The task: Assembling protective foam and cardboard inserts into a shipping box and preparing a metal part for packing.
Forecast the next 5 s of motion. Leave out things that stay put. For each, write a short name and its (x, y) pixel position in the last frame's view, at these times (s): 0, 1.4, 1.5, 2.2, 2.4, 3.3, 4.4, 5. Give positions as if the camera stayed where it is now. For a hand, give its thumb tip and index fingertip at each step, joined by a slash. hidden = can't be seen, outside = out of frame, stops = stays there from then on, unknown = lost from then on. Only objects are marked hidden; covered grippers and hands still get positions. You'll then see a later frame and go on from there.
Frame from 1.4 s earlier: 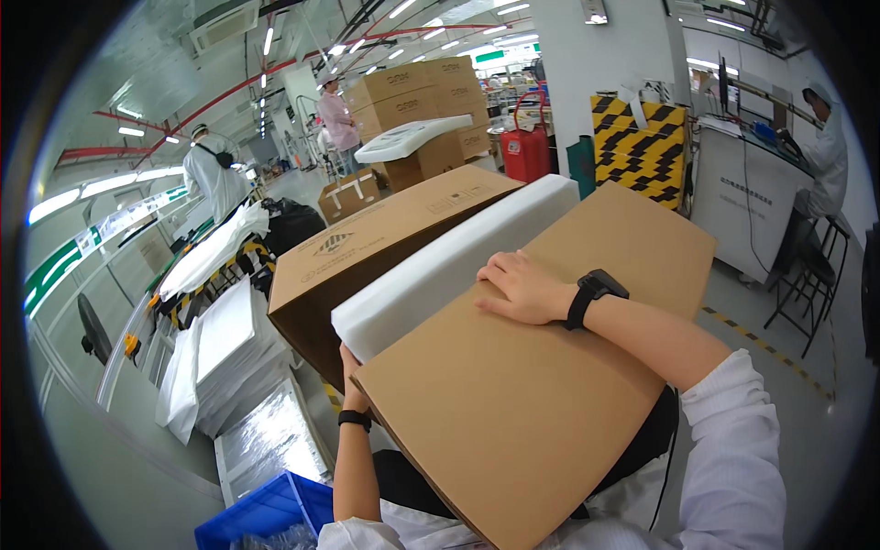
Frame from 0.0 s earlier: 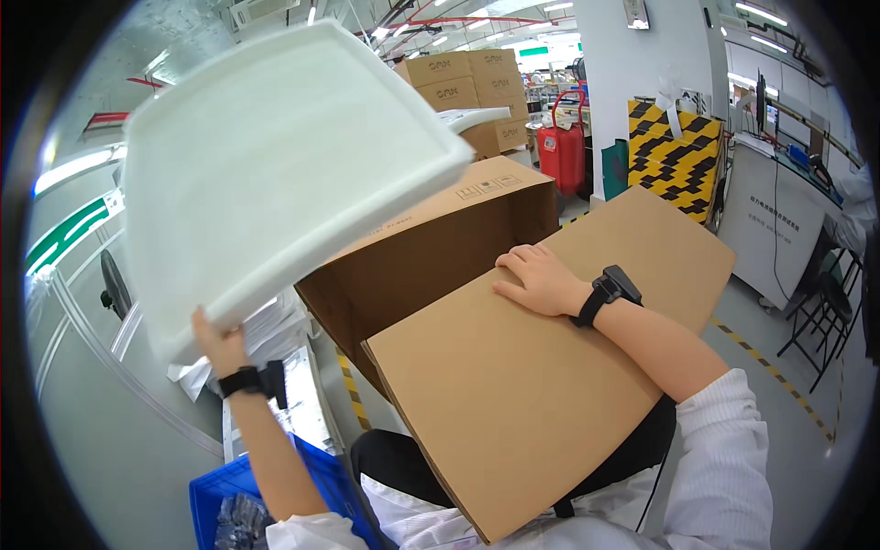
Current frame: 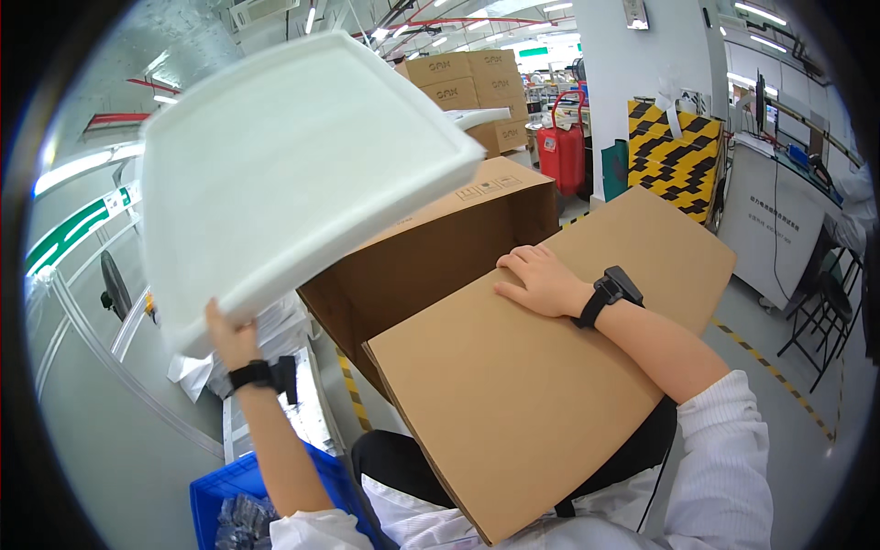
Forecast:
white foam lid: (296, 186) (377, 171) stops
foam-lined cardboard box tray: (543, 364) (546, 388) (539, 387) (512, 359) (499, 348) (477, 343) (471, 364) (470, 373)
left hand: (239, 306)/(217, 298) (357, 369)/(370, 390) (356, 368)/(370, 388) (364, 393)/(375, 402) (373, 395)/(381, 402) (393, 417)/(397, 407) (487, 443)/(473, 416) (470, 453)/(458, 451)
right hand: (501, 288)/(504, 267) (518, 297)/(527, 279) (516, 295)/(525, 278) (496, 359)/(508, 343) (485, 368)/(497, 351) (492, 399)/(504, 400) (580, 340)/(597, 317) (487, 457)/(481, 439)

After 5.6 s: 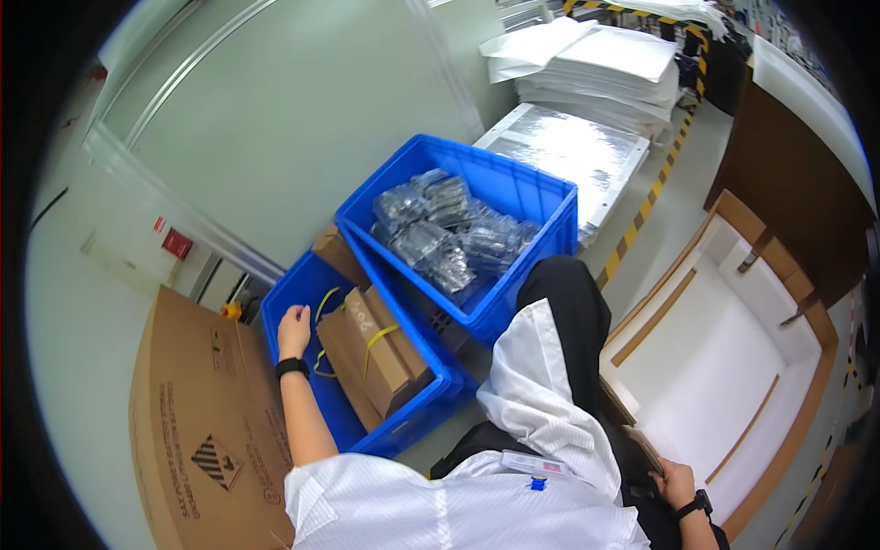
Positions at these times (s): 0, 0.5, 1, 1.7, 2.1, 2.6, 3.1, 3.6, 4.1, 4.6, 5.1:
long cardboard edge strip: hidden (359, 378) (339, 376) (756, 258) (744, 379) (762, 340) (678, 302) (663, 310) (666, 310) (663, 313) (658, 308)
long cardboard edge strip: hidden (362, 380) (343, 378) (751, 257) (741, 383) (764, 368) (763, 410) (745, 425) stops
left hand: (306, 308)/(302, 309) (369, 362)/(365, 373) (332, 371)/(332, 375) (736, 292)/(732, 305) (750, 371)/(746, 361) (762, 340)/(758, 332) (676, 304)/(679, 273) (647, 318)/(661, 301) (651, 320)/(664, 304) (641, 335)/(648, 320) (636, 328)/(643, 311)
right hand: (652, 475)/(658, 466) (664, 477)/(669, 465) (662, 474)/(670, 458) (679, 386)/(762, 344) (703, 407)/(754, 389) (749, 393)/(774, 371) (756, 427)/(766, 416) (729, 442)/(746, 433) (724, 451)/(742, 441) (725, 451)/(742, 443) (725, 448)/(736, 439)

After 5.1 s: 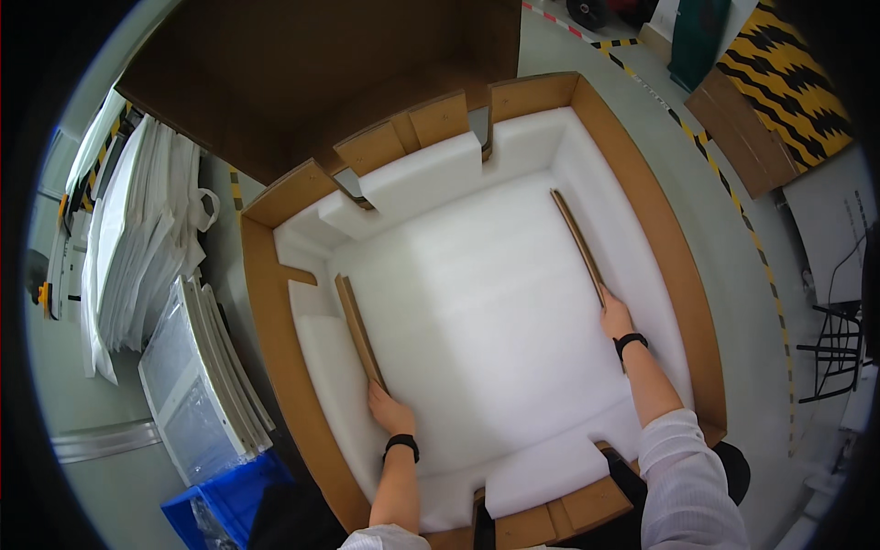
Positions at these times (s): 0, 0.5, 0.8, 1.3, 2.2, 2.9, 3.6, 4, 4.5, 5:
foam-lined cardboard box tray: (478, 316) (478, 316) (478, 316) (478, 316) (478, 316) (472, 360) (477, 298) (466, 315) (477, 299) (490, 299)
long cardboard edge strip: (371, 368) (369, 369) (371, 374) (374, 373) (369, 374) (358, 393) stops
long cardboard edge strip: (594, 272) (597, 274) (596, 276) (598, 274) (595, 272) (588, 304) stops
left hand: (387, 400)/(371, 382) (385, 401)/(367, 372) (393, 407)/(376, 376) (396, 403)/(375, 375) (396, 396)/(383, 383) (456, 532)/(446, 527) outside (268, 511)/(248, 509) outside outside
right hand: (605, 307)/(603, 283) (605, 309)/(603, 280) (605, 312)/(599, 285) (609, 316)/(603, 285) (601, 309)/(603, 287) (688, 360)/(694, 344) (699, 298)/(704, 271) (695, 353)/(704, 318) (698, 324)/(708, 297) (731, 306)/(736, 271)

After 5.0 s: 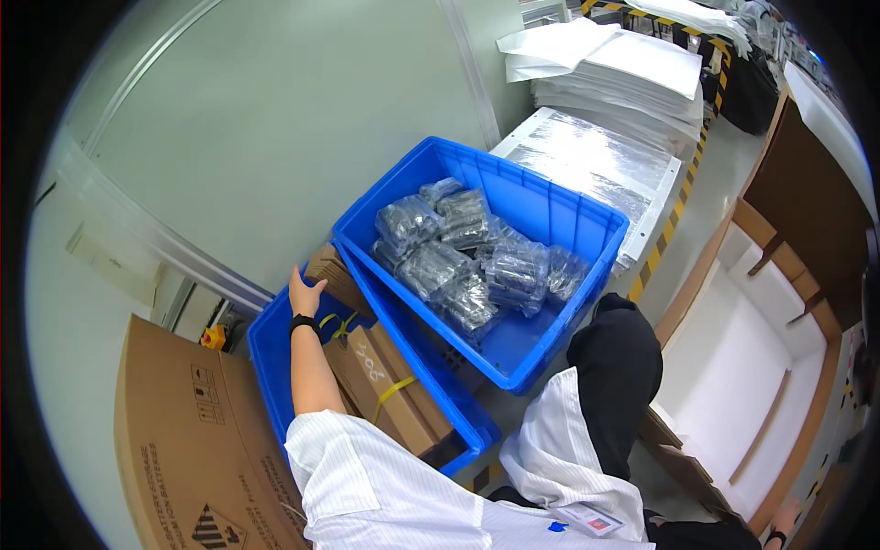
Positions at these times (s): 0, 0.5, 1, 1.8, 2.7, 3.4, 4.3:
foam-lined cardboard box tray: (736, 378) (747, 382) (738, 366) (738, 366) (738, 366) (738, 366) (745, 363)
short cardboard corner protector: hidden (333, 273) (286, 237) (792, 395) (792, 445) (763, 494) hidden
short cardboard corner protector: hidden (333, 273) (284, 239) (808, 407) (782, 387) stops
short cardboard corner protector: hidden (331, 276) (282, 239) (768, 379) (747, 376) stops
short cardboard corner protector: hidden (330, 277) (281, 240) (748, 366) (729, 370) (767, 368) (767, 368)
left hand: (326, 279)/(295, 263) (328, 277)/(306, 260) (279, 228)/(235, 194) (804, 399)/(803, 374) (777, 380)/(771, 351) (723, 475)/(726, 465) (669, 279)/(669, 276)
right hand: (781, 511)/(796, 498) (767, 543)/(782, 535) (794, 482)/(812, 466) (751, 454)/(785, 424) (777, 498)/(786, 481) (781, 499)/(784, 499) (773, 509)/(776, 517)

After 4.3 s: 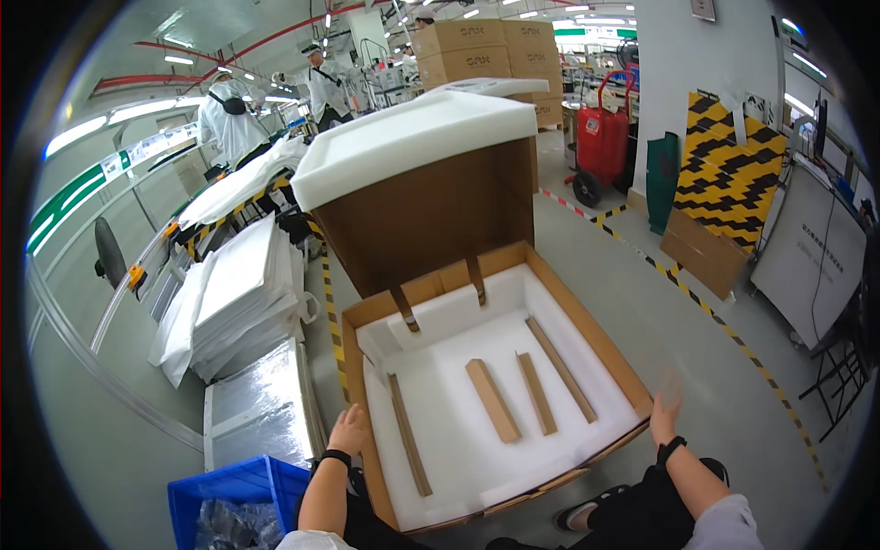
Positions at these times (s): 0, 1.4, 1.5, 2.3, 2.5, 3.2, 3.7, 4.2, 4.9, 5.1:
foam-lined cardboard box tray: (484, 396) (507, 393) (503, 394) (493, 384) (508, 387) (521, 396) (521, 396) (502, 387) stops
short cardboard corner protector: (492, 400) (492, 400) (492, 400) (497, 399) (501, 391) (675, 445) hidden hidden hidden hidden
left hand: (361, 435)/(361, 432) (488, 504)/(471, 499) (494, 508)/(477, 503) (500, 509)/(493, 498) (504, 504)/(499, 495) (555, 480)/(551, 473) (519, 478)/(516, 465) (440, 477)/(427, 463) (431, 510)/(420, 500) (449, 508)/(435, 499)
right hand: (658, 392)/(674, 381) (616, 362)/(624, 349) (609, 359)/(619, 344) (538, 393)/(541, 402) (529, 393)/(535, 394) (692, 456)/(694, 447) (622, 481)/(626, 456) (611, 485)/(616, 471) (606, 493)/(602, 468) (617, 475)/(616, 447)

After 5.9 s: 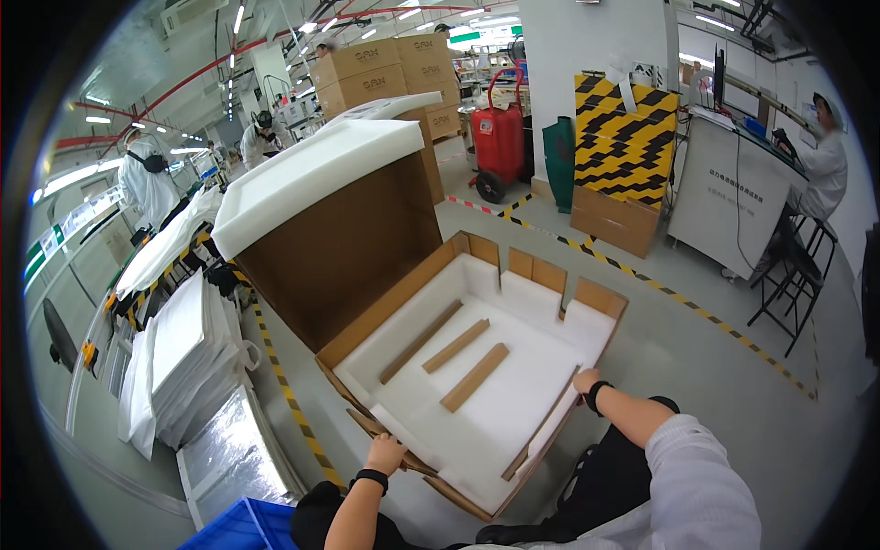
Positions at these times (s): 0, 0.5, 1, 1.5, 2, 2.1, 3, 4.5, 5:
foam-lined cardboard box tray: (470, 371) (418, 394) (428, 380) (419, 398) (418, 401) (437, 398) (455, 376) (448, 381) (434, 399)
short cardboard corner protector: (474, 377) (474, 377) (474, 377) (436, 412) (423, 402) (451, 387) (592, 376) hidden hidden
left hand: (391, 471)/(386, 466) (423, 502)/(411, 479) (410, 493)/(398, 491) (450, 497)/(435, 481) (454, 496)/(444, 481) (476, 482)/(467, 472) (539, 450)/(547, 437) (335, 473)/(343, 459) (337, 482)/(341, 478)
right hand: (552, 390)/(554, 392) (544, 373)/(558, 353) (535, 354)/(544, 351) (459, 443)/(446, 438) (445, 420)/(437, 410) (468, 396)/(461, 387) (614, 349)/(608, 337) (549, 395)/(556, 366) (589, 377)/(598, 392)

